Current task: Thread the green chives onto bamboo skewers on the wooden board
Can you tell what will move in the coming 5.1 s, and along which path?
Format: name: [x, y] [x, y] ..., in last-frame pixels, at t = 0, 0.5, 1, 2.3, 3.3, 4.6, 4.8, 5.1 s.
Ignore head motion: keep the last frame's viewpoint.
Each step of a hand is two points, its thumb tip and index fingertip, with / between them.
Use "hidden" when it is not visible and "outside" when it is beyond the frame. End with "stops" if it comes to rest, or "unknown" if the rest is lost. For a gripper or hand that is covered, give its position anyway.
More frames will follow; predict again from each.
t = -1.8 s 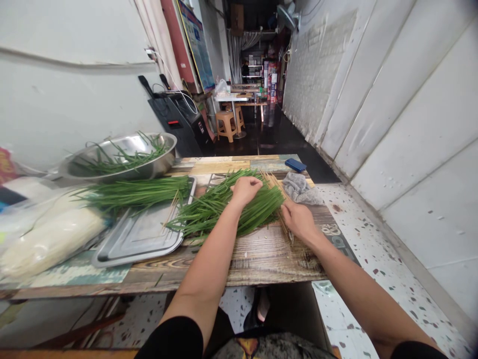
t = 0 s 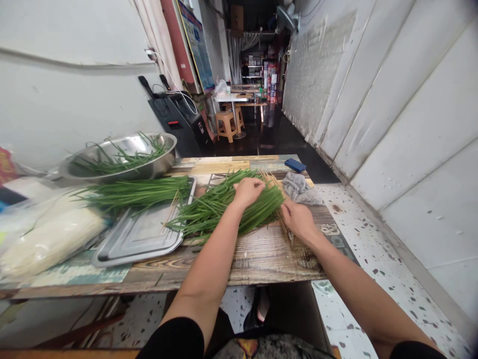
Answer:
left hand: [264, 186]/[265, 188] [264, 186]/[263, 185] [264, 187]/[263, 185] [257, 186]/[259, 182] [261, 185]/[263, 186] [248, 183]/[247, 185] [248, 185]/[247, 188] [254, 185]/[255, 187]

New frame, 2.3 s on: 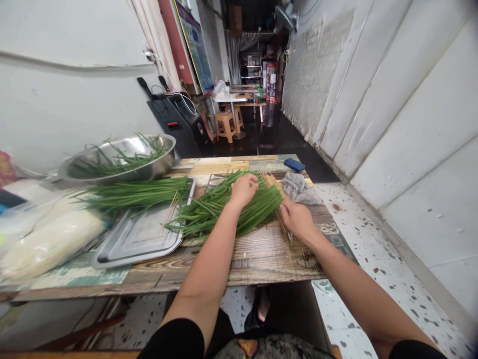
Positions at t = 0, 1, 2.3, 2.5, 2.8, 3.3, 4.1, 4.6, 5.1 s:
left hand: [256, 186]/[258, 182] [260, 185]/[262, 186] [248, 183]/[246, 186] [247, 186]/[246, 188] [253, 185]/[254, 188] [239, 193]/[238, 194] [251, 188]/[249, 190] [259, 182]/[262, 184] [260, 186]/[262, 188]

